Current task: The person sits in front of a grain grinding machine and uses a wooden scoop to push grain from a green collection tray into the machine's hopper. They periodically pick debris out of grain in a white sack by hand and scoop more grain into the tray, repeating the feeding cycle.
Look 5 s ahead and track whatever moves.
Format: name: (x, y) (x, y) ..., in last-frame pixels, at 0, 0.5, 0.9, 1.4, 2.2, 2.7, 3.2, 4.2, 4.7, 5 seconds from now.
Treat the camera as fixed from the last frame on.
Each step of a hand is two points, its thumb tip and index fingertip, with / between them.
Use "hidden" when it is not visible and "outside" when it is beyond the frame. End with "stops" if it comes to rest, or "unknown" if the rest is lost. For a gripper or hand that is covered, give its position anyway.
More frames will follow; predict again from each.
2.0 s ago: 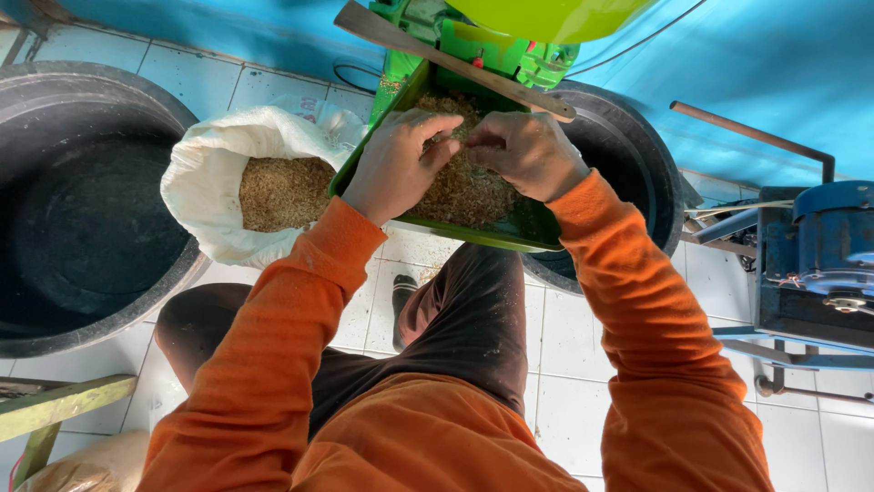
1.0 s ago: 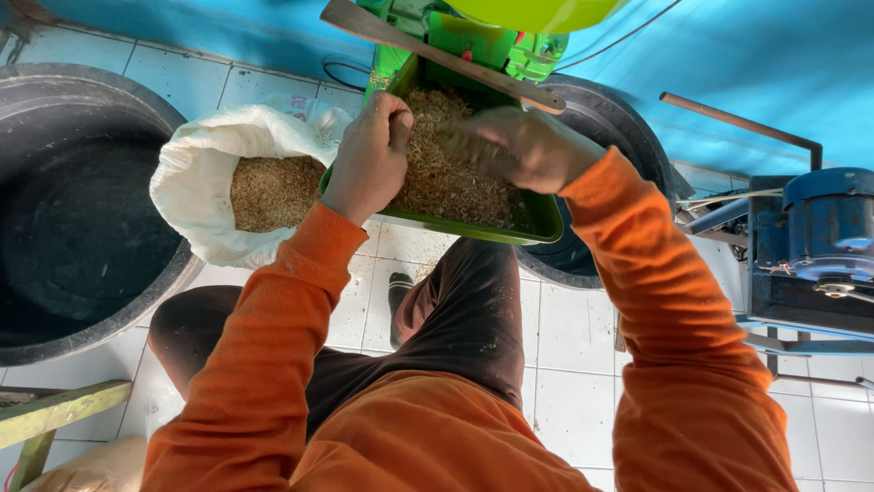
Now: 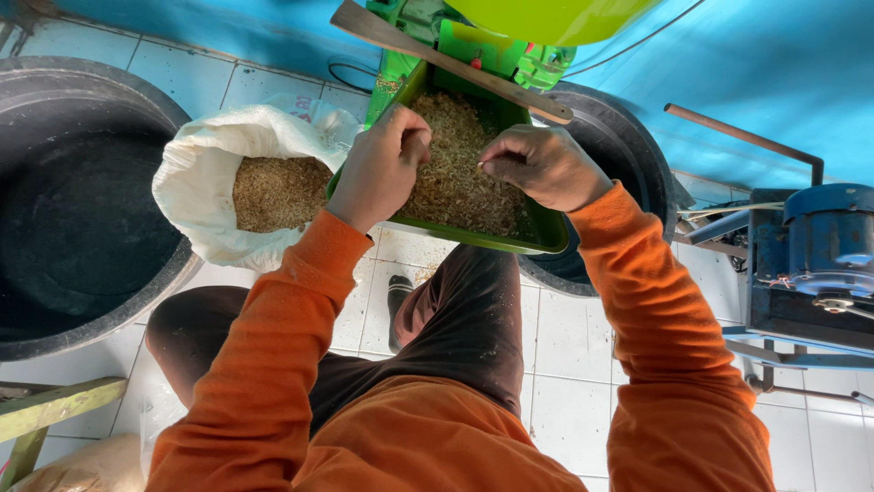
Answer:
left hand: (425, 133)/(419, 133) (449, 154)/(447, 143) (218, 196)/(212, 179) (146, 438)/(127, 443) (125, 448)/(100, 446) (128, 266)/(88, 252) (278, 222)/(259, 197) (313, 253)/(313, 239) (345, 277)/(339, 271) (333, 279)/(331, 269)
right hand: (488, 170)/(485, 163) (463, 156)/(462, 149) (443, 189)/(426, 166) (481, 147)/(463, 130) (503, 191)/(483, 156) (506, 181)/(479, 162) (503, 172)/(492, 161) (514, 111)/(507, 100) (275, 196)/(267, 183) (299, 249)/(295, 195)

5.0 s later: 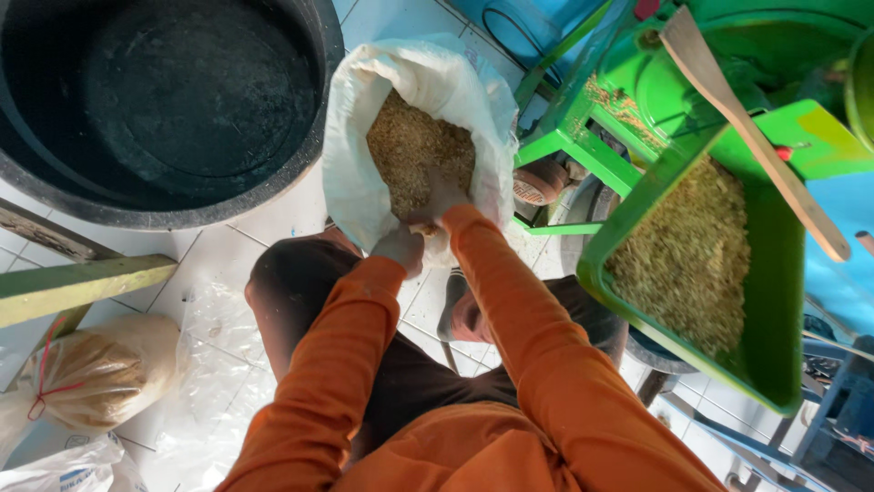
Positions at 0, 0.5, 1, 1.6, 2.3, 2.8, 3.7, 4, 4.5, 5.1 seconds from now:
left hand: (423, 256)/(422, 241) (417, 189)/(407, 181) (398, 148)/(383, 139) (382, 138)/(396, 145) (408, 103)/(402, 102) (391, 87)/(374, 83) (408, 162)/(411, 162) (396, 149)/(399, 149) (398, 144)/(395, 146) (394, 153)/(390, 155)
right hand: (401, 210)/(417, 151) (431, 172)/(478, 146) (427, 156)/(467, 164) (450, 141)/(458, 133) (443, 170)/(447, 155) (429, 170)/(444, 154) (447, 154)/(444, 141) (400, 198)/(389, 167) (440, 162)/(436, 156) (428, 169)/(429, 167)

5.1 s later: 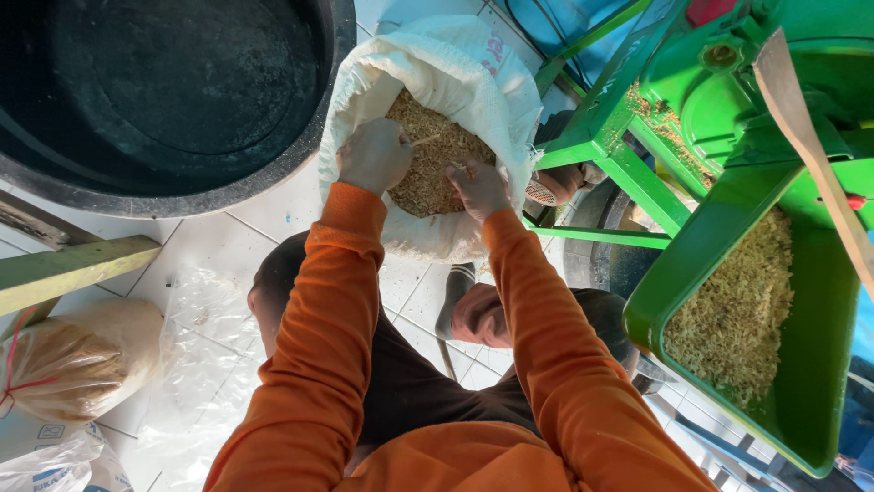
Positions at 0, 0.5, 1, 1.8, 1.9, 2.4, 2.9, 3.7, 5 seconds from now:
small thin twig: (423, 141) (409, 135) (373, 129) (164, 382) stops
handful of grain: hidden hidden hidden hidden hidden (442, 152) (450, 139) (765, 138) hidden
left hand: (407, 146)/(401, 148) (392, 146)/(385, 145) (368, 133)/(362, 128) (398, 182)/(381, 161) (420, 153)/(401, 129) (435, 131)/(433, 123) (450, 128)/(445, 114) (781, 103)/(762, 113) (800, 97)/(829, 122)
right hand: (440, 163)/(440, 161) (417, 165)/(412, 147) (436, 155)/(440, 147) (447, 150)/(467, 121) (444, 143)/(468, 118) (454, 135)/(449, 129) (475, 134)/(459, 123) (833, 121)/(743, 107) (859, 272)/(819, 196)

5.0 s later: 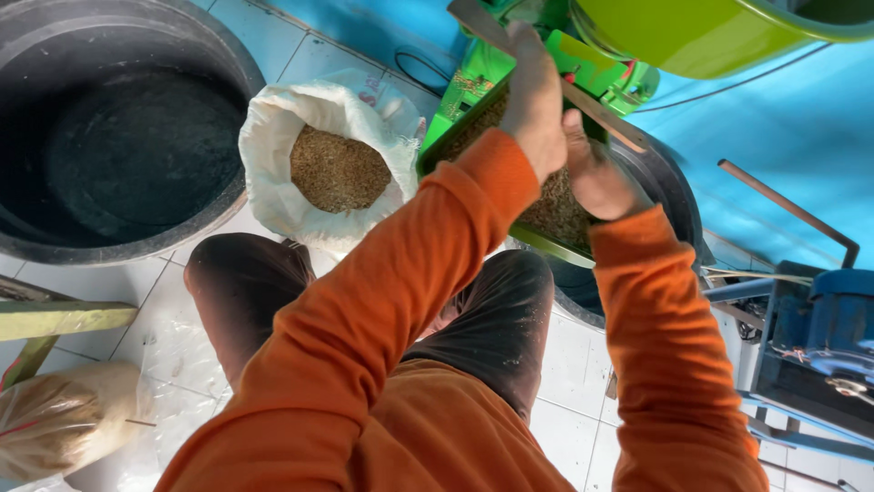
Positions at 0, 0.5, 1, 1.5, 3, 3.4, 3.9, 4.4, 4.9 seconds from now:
wooden spatula: (567, 90) (567, 90) (567, 90) (567, 90) (617, 125) (630, 228) (610, 183) (587, 169) (602, 182)
left hand: (517, 32)/(566, 49) (337, 24)/(353, 16) (302, 146)/(294, 149) (326, 151)/(322, 143) (321, 186)/(314, 154) (530, 180)/(532, 160) (508, 175)/(502, 168) (501, 175)/(496, 168) (502, 174)/(502, 163)
right hand: (581, 118)/(562, 89) (533, 152)/(556, 120) (354, 170)/(364, 158) (373, 170)/(377, 164) (659, 156)/(679, 174) (696, 298)/(703, 250) (644, 228)/(649, 205) (608, 213)/(617, 195) (625, 220)/(632, 209)

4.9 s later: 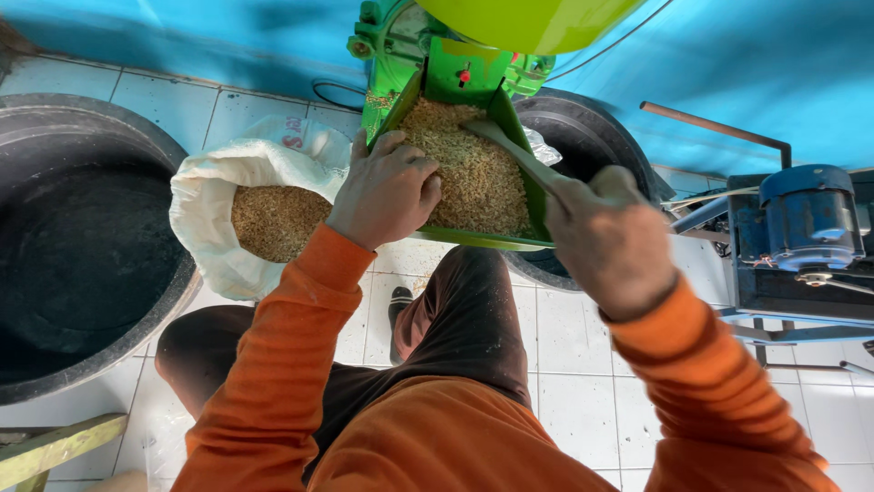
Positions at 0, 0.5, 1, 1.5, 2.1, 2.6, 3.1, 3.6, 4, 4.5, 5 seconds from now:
wooden spatula: (529, 163) (498, 155) (509, 157) (532, 170) (502, 183) (494, 181) (476, 179) (487, 154) (513, 159) (496, 155) (544, 176)
right hand: (556, 195)/(559, 182) (522, 197)/(530, 184) (548, 212)/(551, 192) (560, 211)/(564, 190) (530, 225)/(536, 206) (537, 260)/(545, 241) (504, 218)/(510, 197) (508, 209)/(515, 196) (537, 211)/(541, 196) (522, 205)/(525, 191) (585, 237)/(584, 202)

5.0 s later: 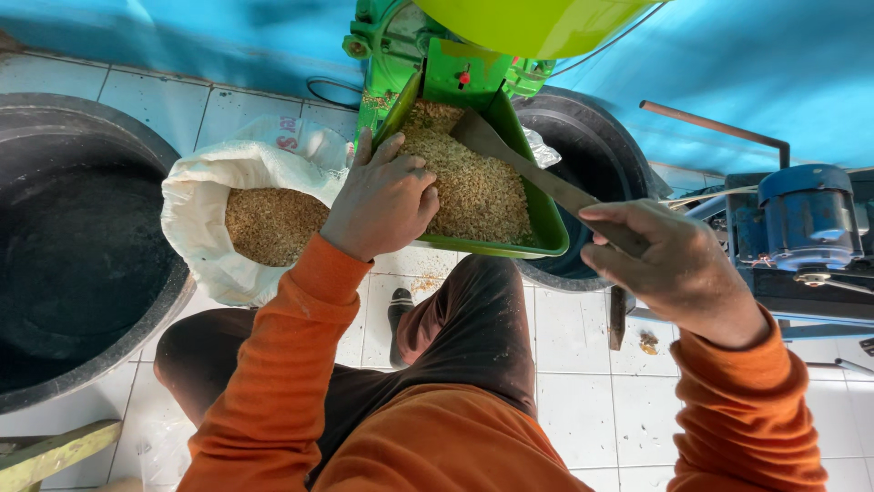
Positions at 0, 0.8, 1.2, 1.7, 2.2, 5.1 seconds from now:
wooden spatula: (546, 182) (508, 186) (523, 177) (589, 193) (539, 181) (517, 166)
left hand: (429, 190)/(424, 186) (430, 191)/(426, 185) (428, 191)/(426, 185) (428, 193)/(427, 184) (428, 191)/(423, 188) (472, 166)/(460, 172)
right hand: (588, 243)/(587, 208) (541, 226)/(545, 217) (581, 224)/(578, 212) (666, 228)/(663, 215) (574, 204)/(572, 196) (564, 170)/(561, 162)

